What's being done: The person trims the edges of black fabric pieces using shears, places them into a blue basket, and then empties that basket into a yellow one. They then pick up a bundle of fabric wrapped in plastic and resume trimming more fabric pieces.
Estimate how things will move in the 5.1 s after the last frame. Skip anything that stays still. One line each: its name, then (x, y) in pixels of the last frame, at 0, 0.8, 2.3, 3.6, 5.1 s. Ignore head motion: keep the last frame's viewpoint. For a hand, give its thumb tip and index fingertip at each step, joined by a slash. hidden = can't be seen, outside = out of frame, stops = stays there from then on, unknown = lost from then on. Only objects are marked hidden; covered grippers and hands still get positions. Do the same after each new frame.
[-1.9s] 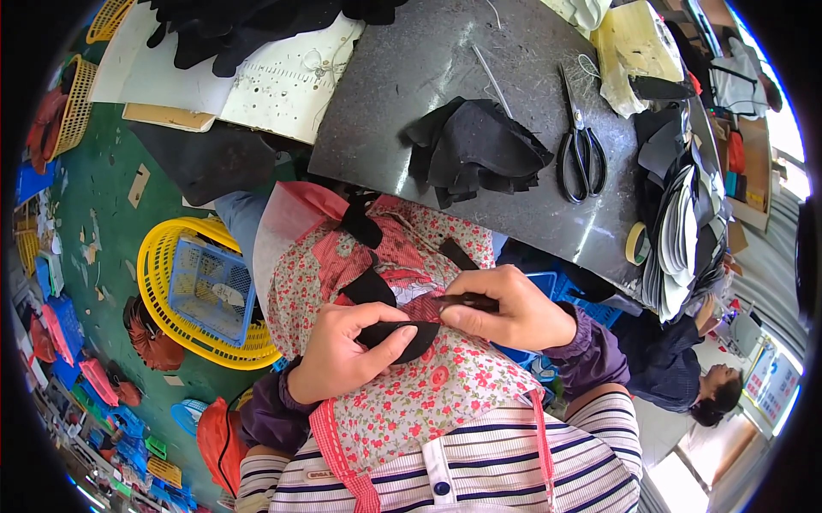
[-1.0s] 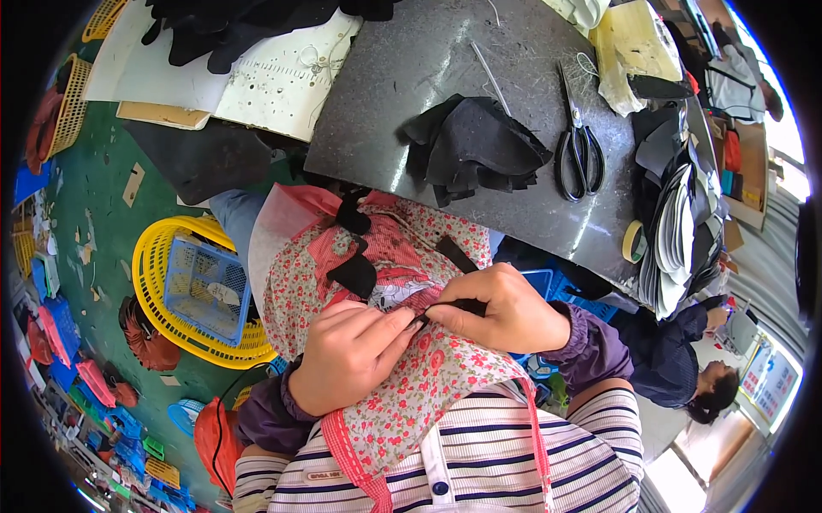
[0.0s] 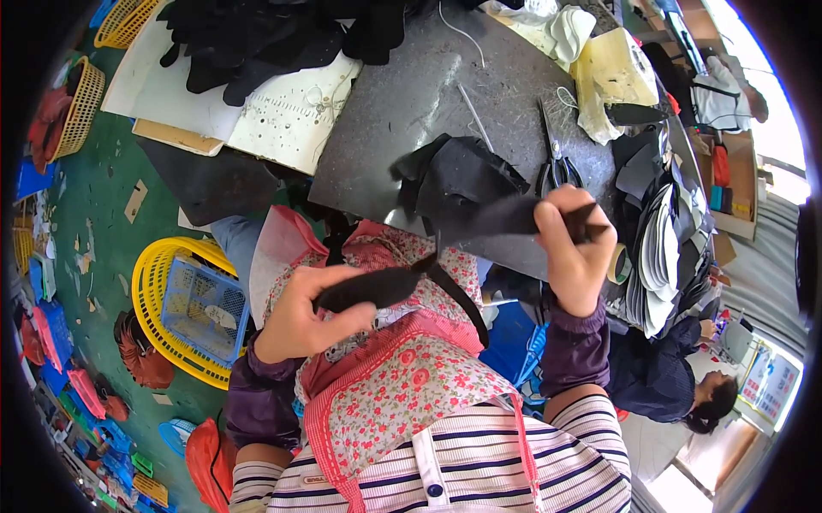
small black thread snips: (586, 224) (510, 153) (475, 238) (550, 185) (574, 183)
curved black fabric piece: (501, 218) (479, 180) (470, 182) hidden hidden
curved black fabric piece: (370, 289) (409, 247) (407, 256) (412, 248) (511, 171)
left hand: (374, 305)/(378, 284) (403, 249)/(405, 250) (401, 261)/(397, 255) (409, 266)/(406, 265) (400, 261)/(401, 246)
right hand: (528, 220)/(535, 218) (495, 157)/(495, 144) (449, 241)/(451, 248) (530, 177)/(539, 173) (526, 187)/(535, 187)

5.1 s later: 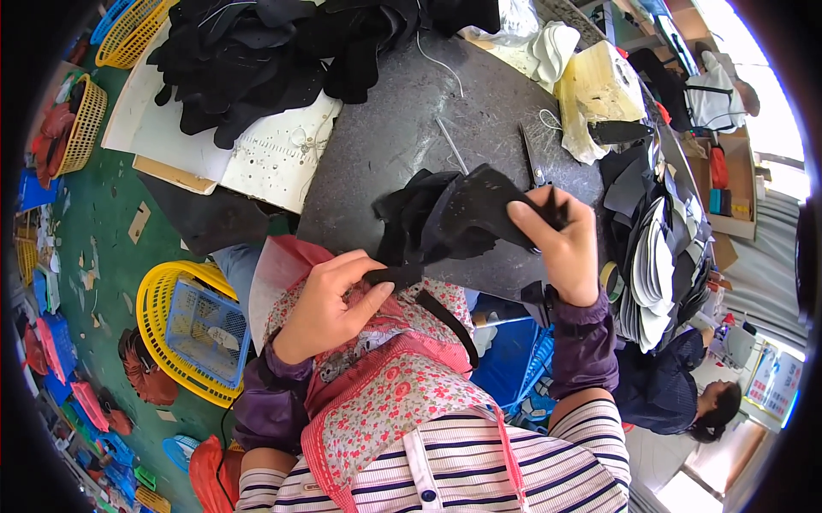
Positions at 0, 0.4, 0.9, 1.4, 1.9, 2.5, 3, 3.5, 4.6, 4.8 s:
small black thread snips: (552, 212) (516, 246) (467, 289) (436, 277) (529, 231) hidden hidden hidden (429, 177) (466, 185)
stack of black fabric pieces: (426, 215) (426, 215) (426, 215) (426, 215) (426, 215) (427, 215) (412, 184) (478, 91) stops
curved black fabric piece: (482, 209) (460, 221) (460, 221) (460, 221) (460, 221) hidden hidden hidden hidden hidden
curved black fabric piece: (394, 276) (386, 273) (402, 302) (410, 292) (407, 302) (420, 309) (358, 300) (340, 269) (392, 188) (389, 204)
left hand: (383, 294)/(384, 279) (385, 286)/(389, 270) (394, 310)/(389, 302) (385, 306)/(411, 291) (383, 311)/(396, 298) (417, 322)/(430, 311) (371, 300)/(377, 287) (349, 265)/(346, 248) (346, 250)/(363, 241) (349, 255)/(363, 249)
right hand: (504, 219)/(513, 218) (519, 230)/(511, 228) (455, 266)/(439, 299) (441, 278)/(440, 301) (475, 260)/(489, 235) (448, 237)/(451, 170) (455, 202)/(457, 154) (479, 104)/(497, 71) (418, 175)/(436, 175) (439, 186)/(449, 182)

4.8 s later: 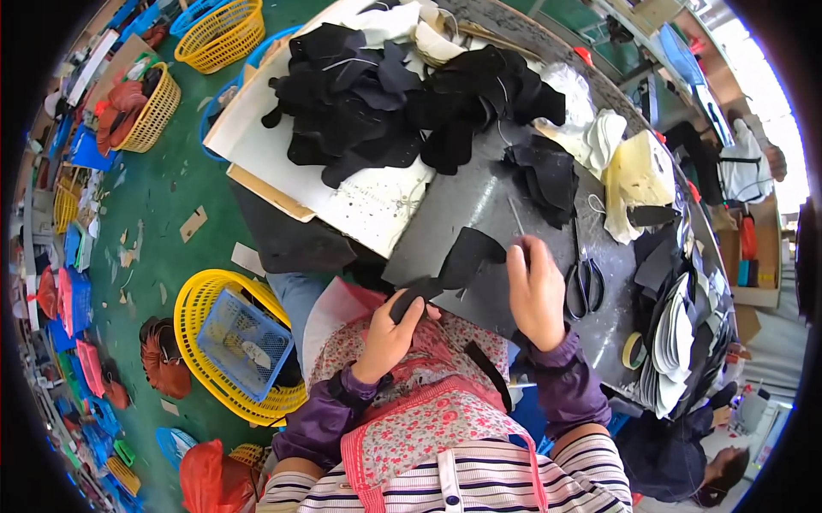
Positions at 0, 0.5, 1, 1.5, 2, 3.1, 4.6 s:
small black thread snips: (525, 255) (461, 321) (458, 312) (464, 324) (473, 332) hidden hidden
curved black fabric piece: (416, 296) (409, 305) (413, 308) (425, 311) (435, 319) (465, 304) (474, 315)
left hand: (421, 300)/(431, 297) (413, 305)/(423, 303) (423, 312)/(431, 312) (429, 317)/(430, 317) (438, 320)/(438, 318) (466, 310)/(465, 300) (450, 337)/(462, 326)
right hand: (506, 254)/(512, 251) (449, 297)/(439, 322) (455, 292)/(440, 319) (461, 305)/(442, 325) (468, 309)/(453, 324) (498, 295)/(485, 309) (480, 308)/(476, 287)

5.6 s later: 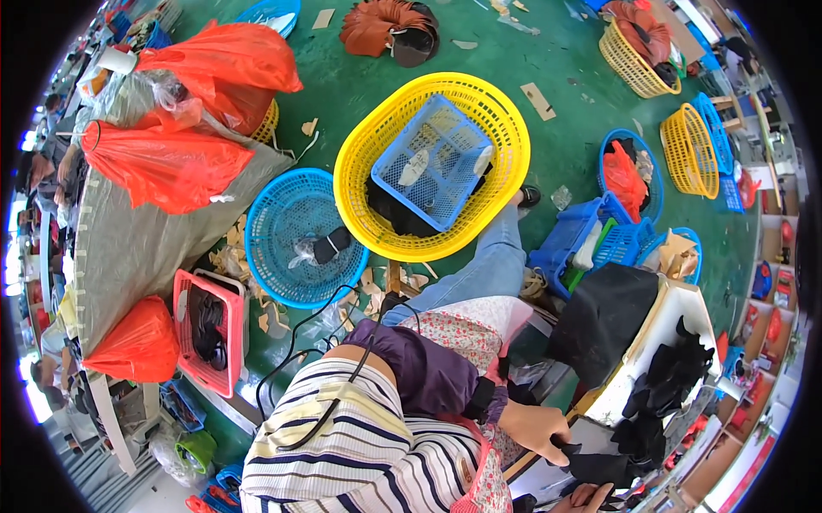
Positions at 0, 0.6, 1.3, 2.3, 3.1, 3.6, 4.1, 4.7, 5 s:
small black thread snips: hidden (539, 507) hidden (520, 472) (521, 474) (521, 472) (527, 494) hidden hidden
curved black fabric piece: (601, 469) (537, 475) (546, 453) (546, 453) (546, 453) (546, 453) (546, 453) hidden hidden
curved black fabric piece: hidden (518, 443) (539, 427) (534, 450) (531, 457) (532, 455) (526, 453) (548, 449) (546, 360)
left hand: (562, 464)/(547, 453) (517, 455)/(511, 453) (538, 432)/(531, 432) (533, 454)/(535, 451) (530, 459)/(533, 456) (530, 458)/(532, 455) (524, 458)/(527, 452) (522, 385)/(522, 379) (386, 247)/(369, 244)
right hand: (602, 492)/(607, 490) (542, 493)/(537, 491) (553, 476)/(548, 471) (532, 469)/(526, 456) (526, 473)/(525, 462) (528, 471)/(525, 462) (534, 483)/(531, 474) (545, 454)/(556, 457) (554, 372)/(563, 371)

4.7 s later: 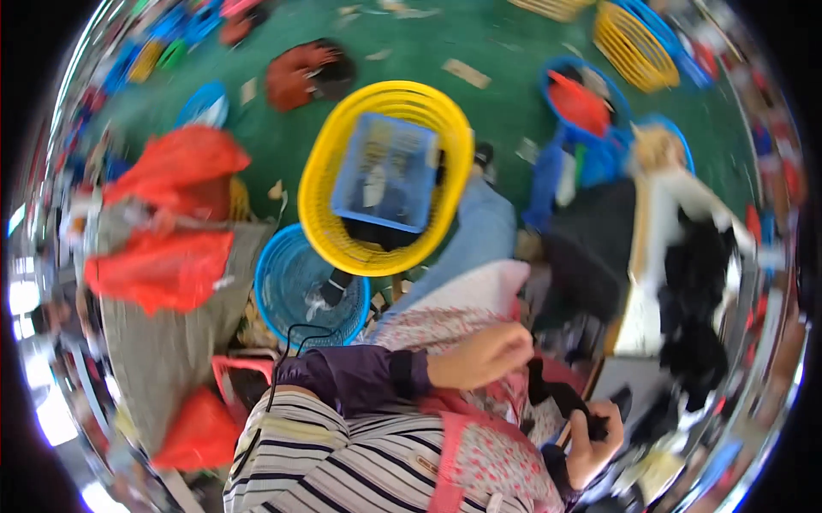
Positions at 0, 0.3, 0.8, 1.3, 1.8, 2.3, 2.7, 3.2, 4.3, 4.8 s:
small black thread snips: hidden hidden hidden hidden hidden (475, 250) (466, 255) (501, 265) (567, 464) (596, 470)
yellow oval basket with blue tray inside: (385, 178) (369, 180) (370, 181) (478, 148) stops
round blue basket: (311, 287) (311, 287) (311, 287) (311, 287) (309, 243) (468, 298) stops
tied black fabric bundle with clear plastic: (334, 289) (334, 289) (334, 289) (334, 289) (334, 289) (355, 267) (363, 260) (387, 213) (668, 348) (663, 334)
curved black fabric piece: (573, 408) (533, 321) (445, 264) (452, 274) (444, 264) (458, 274) (448, 275) (475, 281) (555, 441) (588, 449)
left hand: (515, 353)/(516, 347) (365, 277)/(352, 280) (372, 268)/(354, 274) (369, 238)/(362, 245) (381, 249)/(366, 255) (367, 277)/(343, 275) (368, 270)/(356, 264) (382, 239)/(378, 228) (648, 343)/(680, 329) (598, 410)/(632, 388)
right hand: (572, 414)/(585, 414) (538, 328)/(548, 324) (433, 259)/(448, 260) (448, 270)/(454, 268) (441, 263)/(446, 260) (460, 276)/(463, 267) (448, 278)/(452, 272) (479, 280)/(485, 274) (556, 451)/(573, 441) (587, 459)/(601, 448)

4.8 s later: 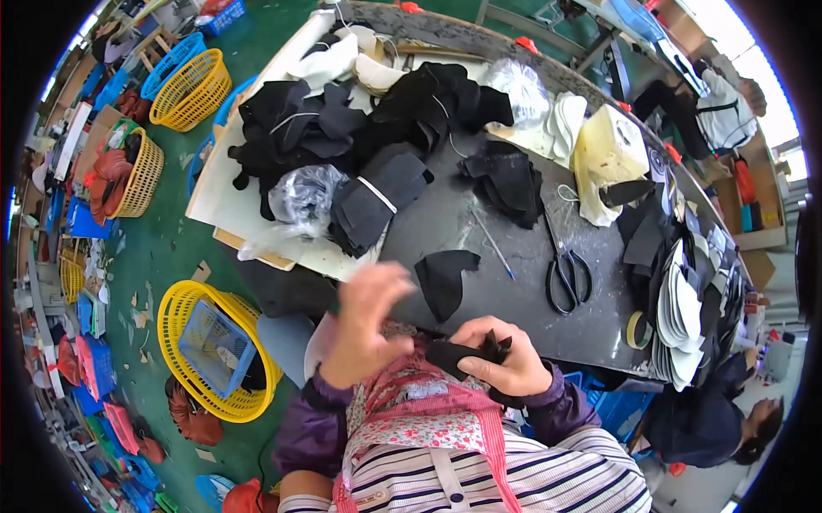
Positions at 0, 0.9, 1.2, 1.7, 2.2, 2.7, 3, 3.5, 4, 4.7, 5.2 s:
small black thread snips: (497, 345) (460, 343) (450, 342) (455, 340) (461, 300) (467, 259) (460, 289) (448, 339) (448, 341) (448, 343) (456, 343)
curved black fabric piece: (455, 357) (447, 285) (447, 285) (447, 285) (447, 285) hidden hidden hidden hidden hidden hidden
curved black fabric piece: hidden (423, 347) (432, 346) (436, 348) (432, 375) (450, 289) (454, 283) (454, 283) hidden hidden hidden
curved black fabric piece: hidden hidden hidden hidden hidden (426, 353) (426, 344) (420, 347) (429, 308) (445, 302) (460, 301)
left hand: (420, 324)/(398, 281) (426, 332)/(422, 338) (439, 338)/(434, 342) (445, 344)/(437, 347) (435, 339)/(448, 348) (424, 351)/(424, 348) (423, 342)/(427, 339) (421, 345)/(431, 337) (428, 339)/(434, 346) (437, 342)/(434, 345) (444, 343)/(439, 345)
right hand: (465, 364)/(460, 341) (466, 304)/(467, 300) (456, 340)/(458, 348) (455, 335)/(457, 350) (449, 376)/(436, 358) (460, 270)/(466, 254) (464, 293)/(470, 288) (445, 325)/(429, 346) (447, 326)/(438, 354) (452, 338)/(441, 360) (461, 343)/(450, 354)

